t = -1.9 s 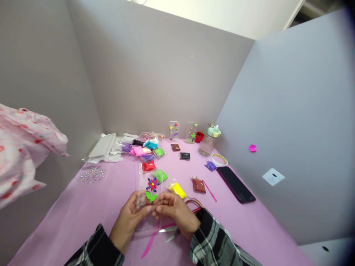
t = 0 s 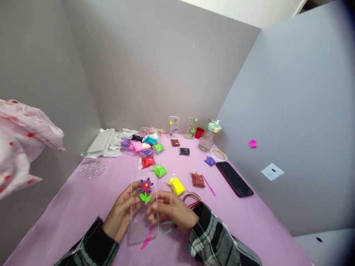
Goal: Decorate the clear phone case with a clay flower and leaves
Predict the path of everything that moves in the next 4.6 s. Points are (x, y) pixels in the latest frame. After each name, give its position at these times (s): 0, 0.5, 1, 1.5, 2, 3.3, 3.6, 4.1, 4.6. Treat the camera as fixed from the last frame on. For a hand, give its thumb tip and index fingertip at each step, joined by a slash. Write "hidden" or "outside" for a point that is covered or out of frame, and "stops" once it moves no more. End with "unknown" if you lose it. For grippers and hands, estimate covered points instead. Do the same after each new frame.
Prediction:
clear phone case: (144, 209) (145, 209) (143, 213) (141, 213) (141, 215) (139, 217) (142, 216) stops
blue and red clay flower: (146, 185) (146, 189) (146, 192) (147, 192) (148, 193) (146, 195) (147, 196) stops
green clay leaves: (145, 198) (146, 201) (145, 205) (145, 205) (145, 207) (144, 208) (145, 209) stops
gold bangle: (191, 202) (191, 202) (191, 202) (191, 202) (195, 208) (196, 208) (211, 211) stops
left hand: (143, 195)/(143, 183) (145, 195)/(144, 183) (141, 189)/(145, 184) (136, 186)/(141, 183) (136, 188)/(140, 184) (136, 191)/(141, 183) stops
right hand: (151, 205)/(152, 206) (156, 197)/(156, 201) (154, 196)/(158, 201) (156, 193)/(156, 208) (192, 188)/(200, 196) (198, 225)/(192, 212) (194, 220)/(194, 222) (187, 203)/(186, 184) (188, 166)/(190, 154)

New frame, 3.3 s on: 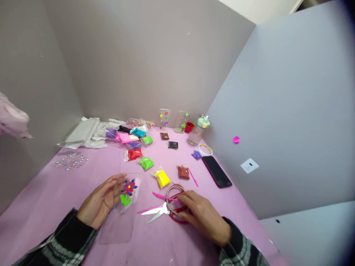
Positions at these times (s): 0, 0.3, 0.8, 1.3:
gold bangle: (176, 198) (189, 200) stops
right hand: (178, 214)/(174, 202) (175, 209)/(176, 211) (170, 194)/(170, 176) (174, 159)/(177, 148)

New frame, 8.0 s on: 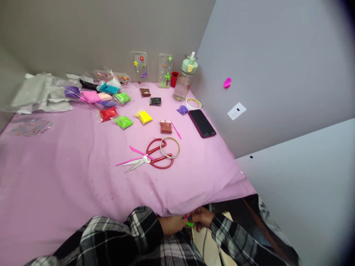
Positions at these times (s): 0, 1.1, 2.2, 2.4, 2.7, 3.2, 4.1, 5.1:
clear phone case: (189, 231) hidden (93, 154) (90, 156) (94, 158) (94, 159) (90, 158) (86, 156)
blue and red clay flower: hidden hidden hidden hidden hidden hidden (85, 150) (79, 145)
green clay leaves: (190, 224) hidden (96, 139) (94, 139) (95, 140) (96, 139) (89, 143) (91, 144)
right hand: (183, 218)/(183, 221) (242, 240)/(230, 234) (104, 129)/(109, 129) (94, 143)/(98, 136) (93, 145)/(96, 145) (99, 141)/(98, 143) (94, 149)/(90, 149) (95, 152)/(92, 151)

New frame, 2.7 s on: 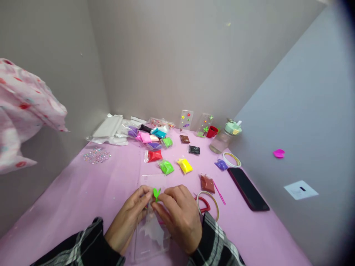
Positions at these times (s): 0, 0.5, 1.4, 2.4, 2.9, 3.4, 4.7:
clear phone case: (151, 217) (151, 218) (149, 216) (147, 213) (148, 212) (152, 216) (152, 229)
blue and red clay flower: hidden hidden (146, 203) (142, 197) (141, 194) (145, 201) (151, 210)
green clay leaves: (156, 194) (157, 192) (152, 198) (152, 198) (154, 197) (155, 201) (161, 213)
left hand: (155, 191)/(155, 197) (154, 191)/(155, 199) (150, 188)/(153, 196) (150, 188)/(150, 194) (153, 191)/(151, 190) (160, 204)/(155, 197) (164, 218)/(162, 205)
right hand: (156, 201)/(157, 201) (162, 198)/(160, 200) (160, 210)/(154, 207) (154, 210)/(152, 208) (156, 209)/(150, 204) (163, 201)/(158, 192) (162, 212)/(162, 210)

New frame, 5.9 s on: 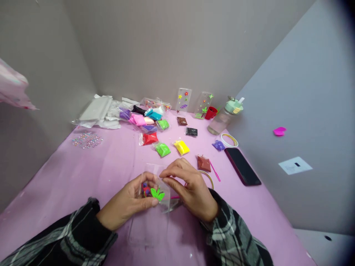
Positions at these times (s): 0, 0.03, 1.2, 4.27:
clear phone case: (149, 207) (149, 207) (144, 188) (146, 181)
blue and red clay flower: (146, 191) (146, 190) (164, 182) hidden
green clay leaves: (158, 194) (157, 194) (141, 173) (146, 170)
left hand: (161, 199)/(158, 186) (161, 199)/(158, 186) (145, 176)/(142, 167) (144, 170)/(144, 163)
right hand: (164, 179)/(159, 179) (165, 177)/(160, 178) (146, 188)/(148, 184) unknown

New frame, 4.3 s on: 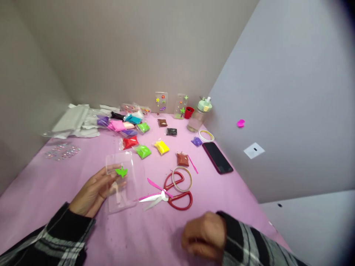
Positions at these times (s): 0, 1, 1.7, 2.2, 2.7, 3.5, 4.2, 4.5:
clear phone case: (121, 182) (96, 191) stops
green clay packet: (143, 151) (138, 175) (130, 175) (128, 177) (129, 172) (126, 183) (139, 159) (139, 159)
left hand: (119, 173)/(121, 167) (116, 176)/(118, 174) (125, 184)/(118, 192) (126, 183)/(120, 192) (122, 186)/(131, 179) (118, 182)/(121, 184) (122, 181)/(126, 185) (117, 188)/(118, 194)

